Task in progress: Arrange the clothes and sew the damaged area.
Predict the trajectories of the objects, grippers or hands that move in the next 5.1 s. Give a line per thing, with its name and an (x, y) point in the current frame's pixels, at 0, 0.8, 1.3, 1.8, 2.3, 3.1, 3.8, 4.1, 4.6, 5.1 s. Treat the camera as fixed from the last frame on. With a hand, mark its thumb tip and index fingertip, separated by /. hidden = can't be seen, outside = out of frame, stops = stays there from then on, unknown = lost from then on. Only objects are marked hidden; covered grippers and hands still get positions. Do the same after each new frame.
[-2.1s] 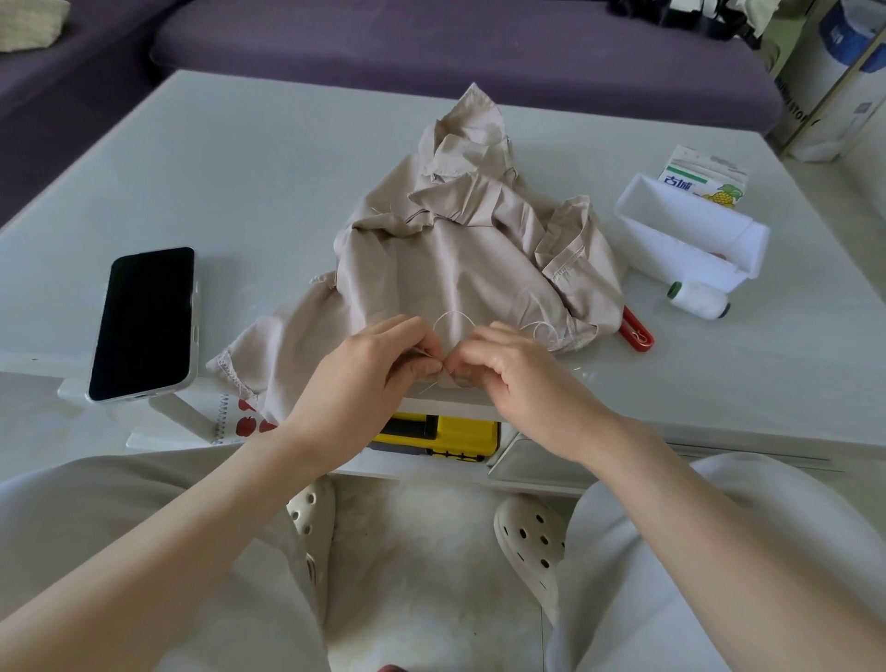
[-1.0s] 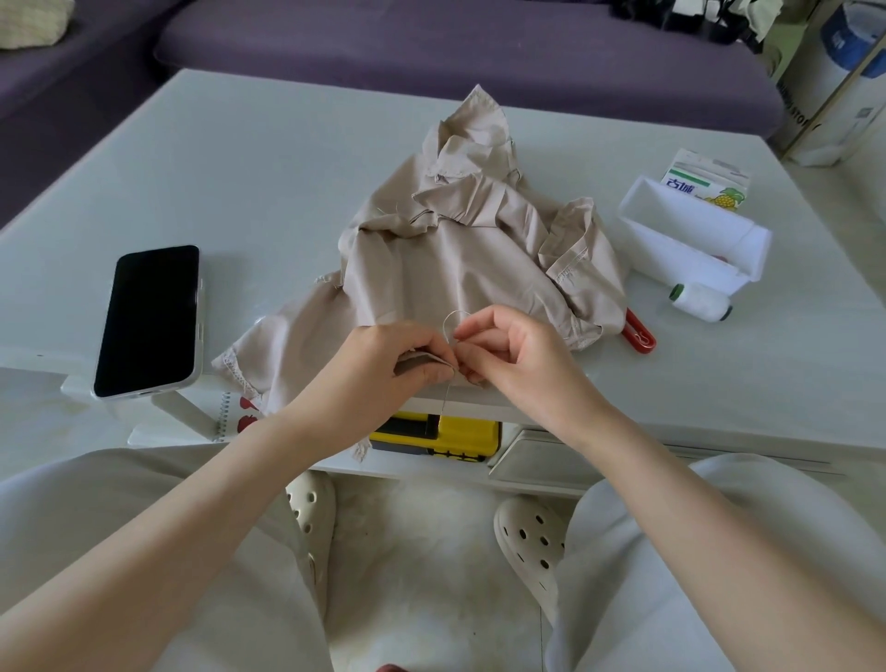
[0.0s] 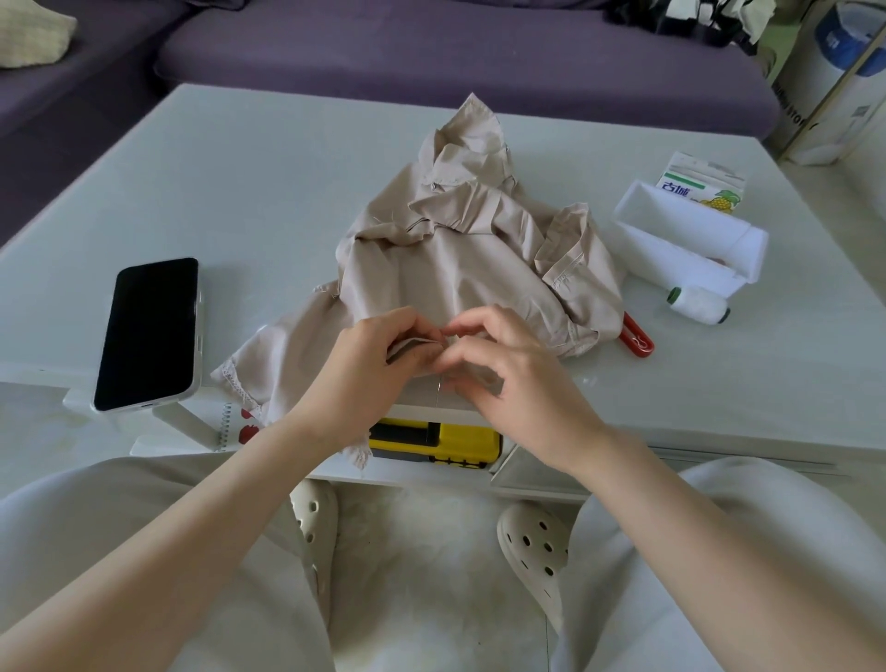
beige shirt: (450, 269) (449, 274) (437, 295) (437, 295) (437, 295) (437, 295) (437, 295) (441, 294) (441, 288) (446, 279)
sewing needle with white thread: (442, 371) (469, 360) (525, 339) (569, 352) (504, 410) (596, 386) (556, 355) (492, 380) (459, 342) (446, 352)
left hand: (436, 344)/(447, 346) (433, 337)/(437, 341) (481, 439)/(507, 387) (519, 506)/(512, 508) (479, 419)/(480, 419) (470, 544)/(471, 551) (497, 577)/(504, 547) (420, 416)/(436, 387) (422, 383)/(420, 389) (430, 363)/(422, 373)
right hand: (449, 372)/(436, 363) (475, 360)/(469, 380) (532, 331)/(518, 345) (573, 342)/(558, 355) (515, 399)/(508, 427) (614, 359)/(599, 371) (566, 349)/(546, 369) (500, 371)/(498, 387) (478, 351)/(449, 351) (460, 353)/(461, 366)

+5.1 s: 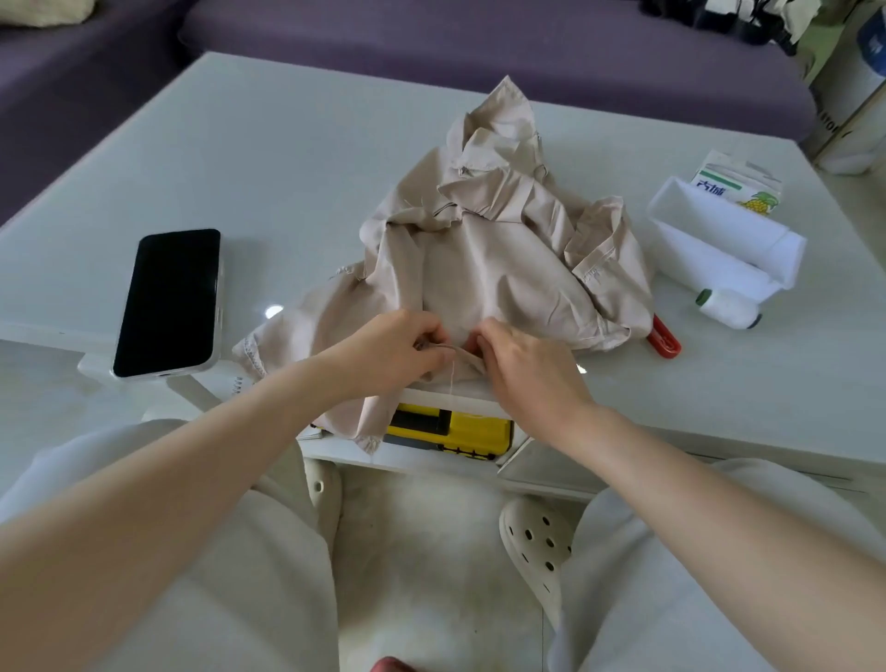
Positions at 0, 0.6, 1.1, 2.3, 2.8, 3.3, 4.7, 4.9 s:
sewing needle with white thread: (468, 339) (482, 277) (465, 334) (472, 310) (474, 301) (479, 313) (550, 288) (564, 284)
left hand: (452, 350)/(444, 359) (443, 320)/(448, 327) (427, 304)/(426, 309) (467, 287)/(454, 315) (472, 299)/(475, 311) (477, 305)/(476, 323) (500, 311)/(505, 343) (499, 294)/(512, 326)
right hand: (483, 342)/(482, 355) (503, 294)/(483, 282) (482, 339)/(480, 345) (474, 312)/(475, 331) (473, 329)/(470, 339) (478, 333)/(472, 359) (555, 274)/(540, 278) (577, 276)/(560, 276)

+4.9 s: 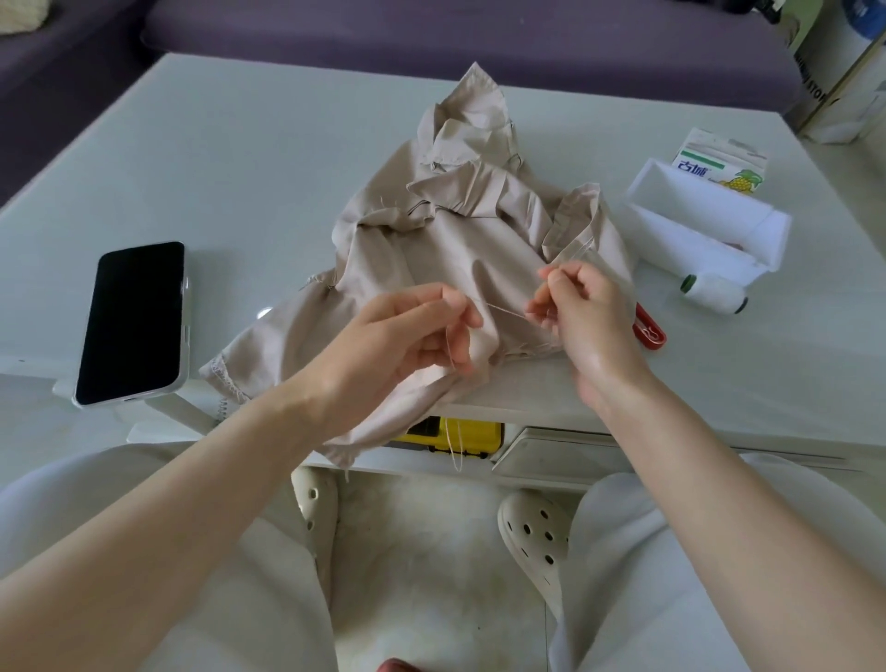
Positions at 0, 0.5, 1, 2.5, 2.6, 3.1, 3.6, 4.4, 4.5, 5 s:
sewing needle with white thread: (537, 284) (498, 305) (477, 328) (473, 316) (476, 321) (531, 314) (531, 309) (470, 346) (486, 334) (518, 308)
left hand: (466, 301)/(481, 335) (447, 284)/(447, 311) (457, 337)/(466, 332) (461, 319)/(464, 316) (467, 322)/(468, 319) (445, 319)/(464, 304) (425, 297)/(430, 292) (415, 328)/(433, 334) (434, 321)/(437, 336) (375, 349)/(402, 333)
right hand: (554, 272)/(536, 273) (505, 300)/(491, 327) (486, 312)/(466, 342) (494, 304)/(460, 325) (481, 312)/(452, 339) (547, 296)/(525, 314) (548, 298)/(515, 310) (465, 355)/(453, 350) (481, 336)/(467, 338) (515, 308)/(504, 321)

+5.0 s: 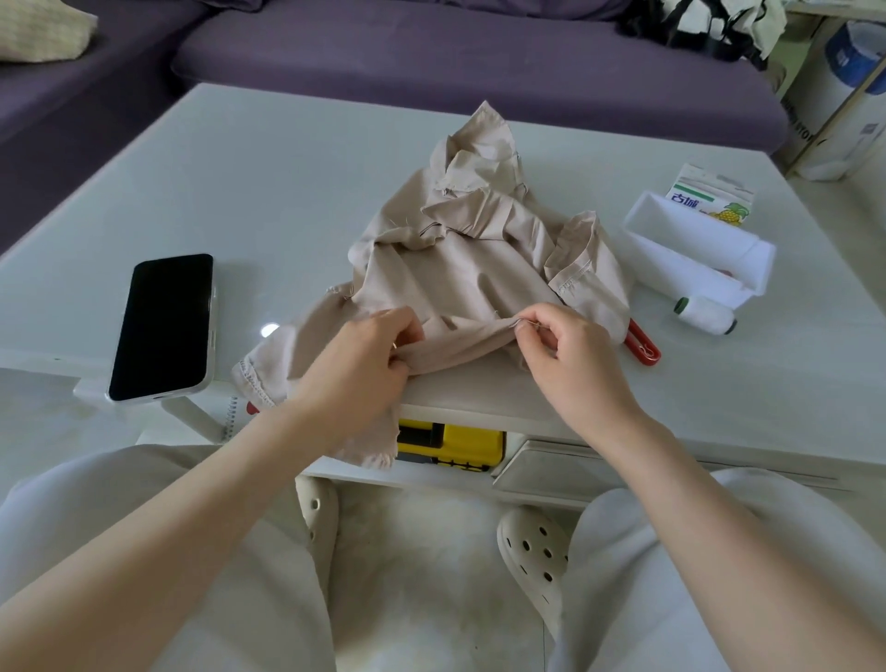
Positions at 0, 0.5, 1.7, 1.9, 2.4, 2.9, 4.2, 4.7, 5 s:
sewing needle with white thread: (523, 321) (483, 325) (487, 320) (482, 318) (484, 335) (496, 333) (480, 344) stops
left hand: (390, 355)/(415, 341) (379, 325)/(388, 311) (381, 318)/(404, 304) (435, 349)/(442, 310) (437, 329)/(446, 299) (441, 328)/(436, 337) (448, 322)/(440, 318) (453, 324)/(445, 314) (454, 339)/(441, 337)
right hand: (521, 321)/(510, 333) (476, 323)/(476, 337) (489, 316)/(490, 330) (478, 320)/(492, 336) (482, 335)/(487, 346) (487, 327)/(485, 340) (473, 338)/(467, 343) (473, 341)/(464, 344) (474, 341)/(461, 334)

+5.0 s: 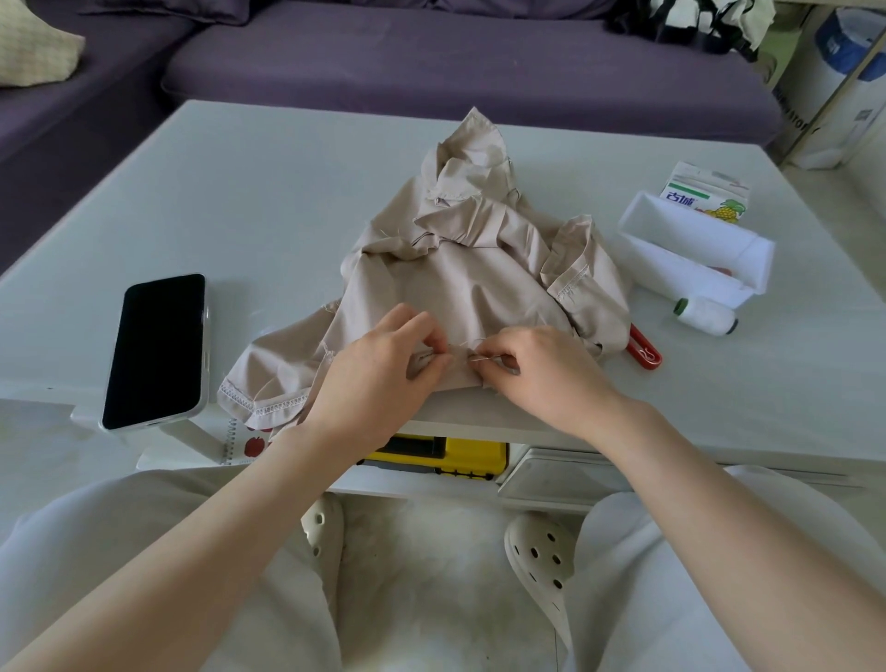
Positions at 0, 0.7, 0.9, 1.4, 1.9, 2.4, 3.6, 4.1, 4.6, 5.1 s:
beige shirt: (451, 278) (449, 283) (451, 289) (448, 292) (450, 291) (446, 306) (446, 306) (441, 318) stops
sewing needle with white thread: (478, 358) (477, 324) (452, 367) (440, 402) (431, 414) (482, 318) (572, 378) (588, 363) (476, 359) (504, 385)
left hand: (451, 353)/(437, 351) (437, 367)/(435, 363) (430, 420)/(424, 423) (417, 452)/(415, 445) (408, 461)/(403, 455) (432, 383)/(421, 376) (369, 282)/(372, 349) (354, 391)/(334, 423) (400, 397)/(388, 417) (399, 394)/(388, 417)
right hand: (472, 353)/(458, 346) (490, 320)/(476, 339) (464, 359)/(455, 370) (445, 397)/(451, 400) (435, 408)/(430, 412) (482, 303)/(474, 317) (586, 353)/(576, 368) (606, 368)/(603, 371) (485, 396)/(477, 360) (512, 388)/(508, 385)

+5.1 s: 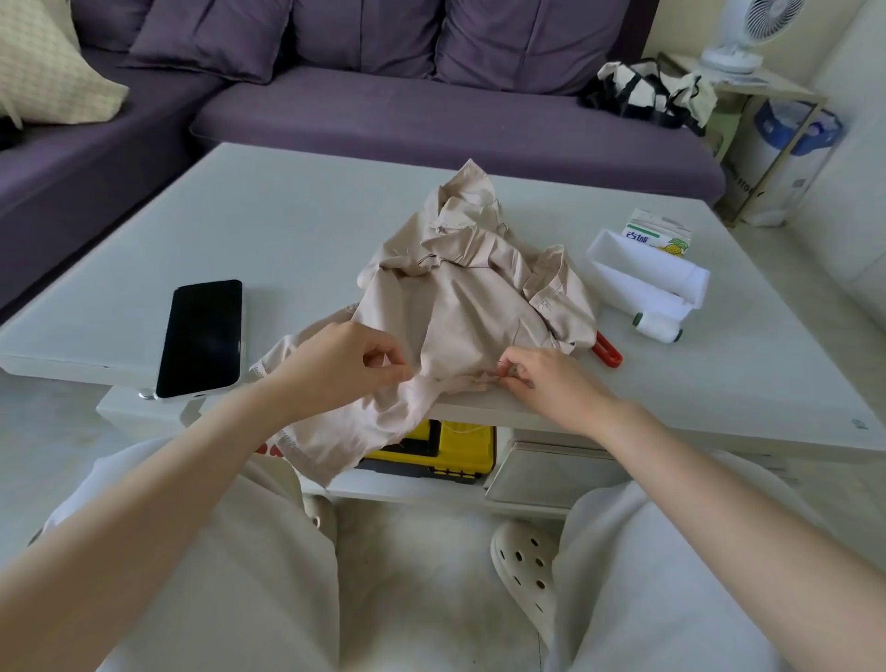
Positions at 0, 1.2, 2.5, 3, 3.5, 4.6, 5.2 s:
sewing needle with white thread: (494, 374) (432, 350) (418, 386) (409, 391) (423, 376) (415, 376) (409, 361)
left hand: (413, 368)/(405, 384) (419, 428)/(395, 396) (376, 396)/(381, 400) (397, 395)/(393, 400) (412, 388)/(418, 394) (409, 373)/(420, 383) (400, 369)/(414, 377)
right hand: (501, 376)/(498, 375) (449, 345)/(446, 348) (438, 385)/(429, 387) (449, 383)/(422, 401) (428, 368)/(426, 358) (440, 388)/(423, 391) (426, 369)/(411, 367)

